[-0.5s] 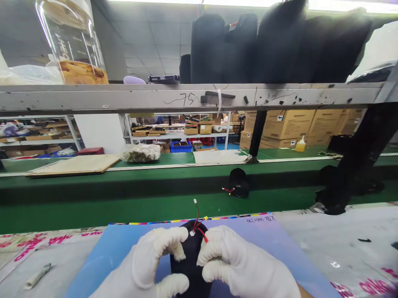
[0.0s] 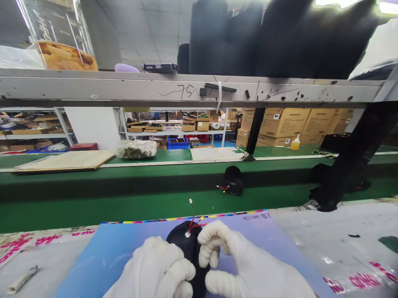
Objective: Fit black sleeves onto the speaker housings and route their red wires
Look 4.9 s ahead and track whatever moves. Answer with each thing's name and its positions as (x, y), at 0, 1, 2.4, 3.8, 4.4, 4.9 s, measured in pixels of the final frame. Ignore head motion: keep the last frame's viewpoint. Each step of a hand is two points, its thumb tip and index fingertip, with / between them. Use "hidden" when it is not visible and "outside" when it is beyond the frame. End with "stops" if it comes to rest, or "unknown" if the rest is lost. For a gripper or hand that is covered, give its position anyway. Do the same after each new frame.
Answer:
black sleeved speaker housing with red wires: (188, 258) (188, 259) (196, 267) outside outside outside
black sleeved speaker housing with red wires: (233, 180) (233, 180) (233, 180) (233, 180) (215, 183) (187, 211)
left hand: (184, 269)/(186, 273) (177, 276)/(170, 246) (175, 266)/(177, 269) outside unknown
right hand: (214, 281)/(200, 251) (200, 279)/(201, 266) (221, 280)/(219, 279) unknown

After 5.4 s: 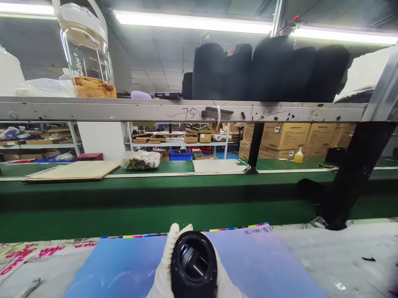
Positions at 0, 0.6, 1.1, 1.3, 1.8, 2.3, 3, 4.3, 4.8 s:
black sleeved speaker housing with red wires: (194, 267) (192, 267) (195, 266) (198, 270) (198, 274) (199, 276) (200, 273) (202, 261) (192, 254)
left hand: (175, 254)/(176, 227) outside/(173, 234) (192, 288)/(185, 230) (193, 292)/(186, 238) (198, 291)/(191, 236) (195, 270)/(194, 230) (187, 244)/(188, 219) (183, 245)/(172, 215) (191, 275)/(180, 219)
right hand: (173, 250)/(166, 234) (192, 272)/(184, 250) (197, 256)/(188, 231) (205, 272)/(199, 233) (214, 248)/(196, 233) (208, 269)/(199, 232) (205, 261)/(191, 232) (220, 231)/(215, 208) (204, 294)/(207, 225)

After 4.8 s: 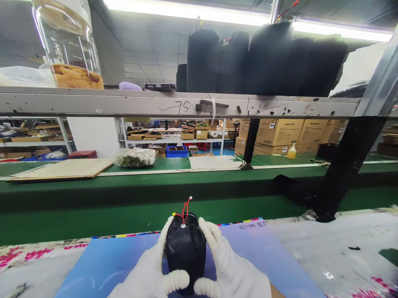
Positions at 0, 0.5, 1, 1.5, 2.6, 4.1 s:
black sleeved speaker housing with red wires: (186, 252) (185, 257) (190, 258) (190, 259) stops
left hand: (185, 274)/(174, 217) (183, 292)/(168, 216) (192, 271)/(196, 267) (188, 274)/(182, 236) (187, 280)/(188, 228) (177, 252)/(173, 220)
right hand: (199, 291)/(202, 222) (202, 280)/(198, 262) (198, 275)/(197, 260) (198, 264)/(202, 267) (202, 274)/(195, 259) (204, 233)/(196, 225)

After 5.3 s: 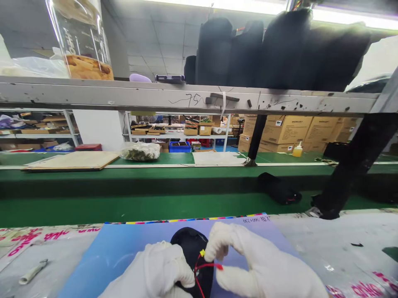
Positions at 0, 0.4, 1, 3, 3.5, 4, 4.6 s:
black sleeved speaker housing with red wires: (192, 262) (189, 259) (191, 272) hidden hidden hidden hidden
black sleeved speaker housing with red wires: (278, 189) (278, 189) (278, 189) (278, 189) (278, 189) (261, 191) (250, 180)
left hand: (189, 272)/(185, 283) (190, 284)/(186, 260) (173, 239)/(180, 232) unknown
right hand: (217, 271)/(213, 262) (203, 280)/(200, 277) (200, 225)/(198, 233) unknown

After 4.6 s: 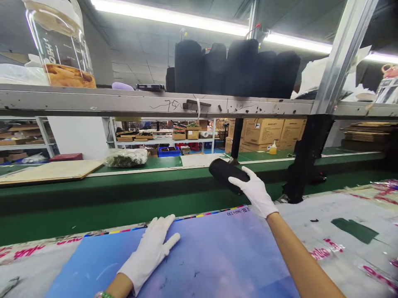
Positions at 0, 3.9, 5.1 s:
black sleeved speaker housing with red wires: (229, 176) (156, 197) (173, 228)
left hand: (174, 238)/(172, 219) (150, 191)/(130, 178) (163, 235)/(168, 219)
right hand: (231, 177)/(242, 168) (168, 224)/(170, 178) (182, 255)/(175, 235)

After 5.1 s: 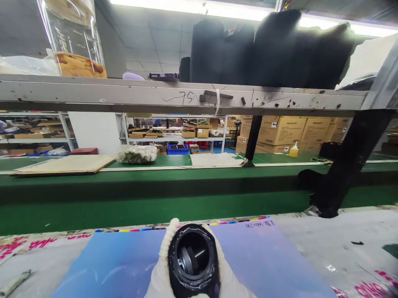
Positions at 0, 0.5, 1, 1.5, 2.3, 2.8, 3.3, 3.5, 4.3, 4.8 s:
black sleeved speaker housing with red wires: (193, 262) (192, 269) (191, 274) (194, 272) (193, 275) (194, 275) (200, 253) (194, 240) (195, 260) (193, 259)
left hand: (174, 248)/(178, 225) (188, 274)/(180, 232) (192, 275)/(183, 229) (194, 274)/(186, 227) (173, 232)/(182, 218) (181, 247)/(185, 218) (173, 242)/(161, 208) (189, 274)/(168, 209) (202, 272)/(168, 210) (196, 268)/(165, 217)
right hand: (196, 276)/(187, 247) (203, 259)/(194, 232) (204, 249)/(191, 217) (205, 292)/(193, 227) (204, 247)/(187, 224) (201, 253)/(188, 221) (203, 242)/(211, 203) (192, 280)/(209, 205) (188, 252)/(186, 243) (192, 212)/(188, 196)

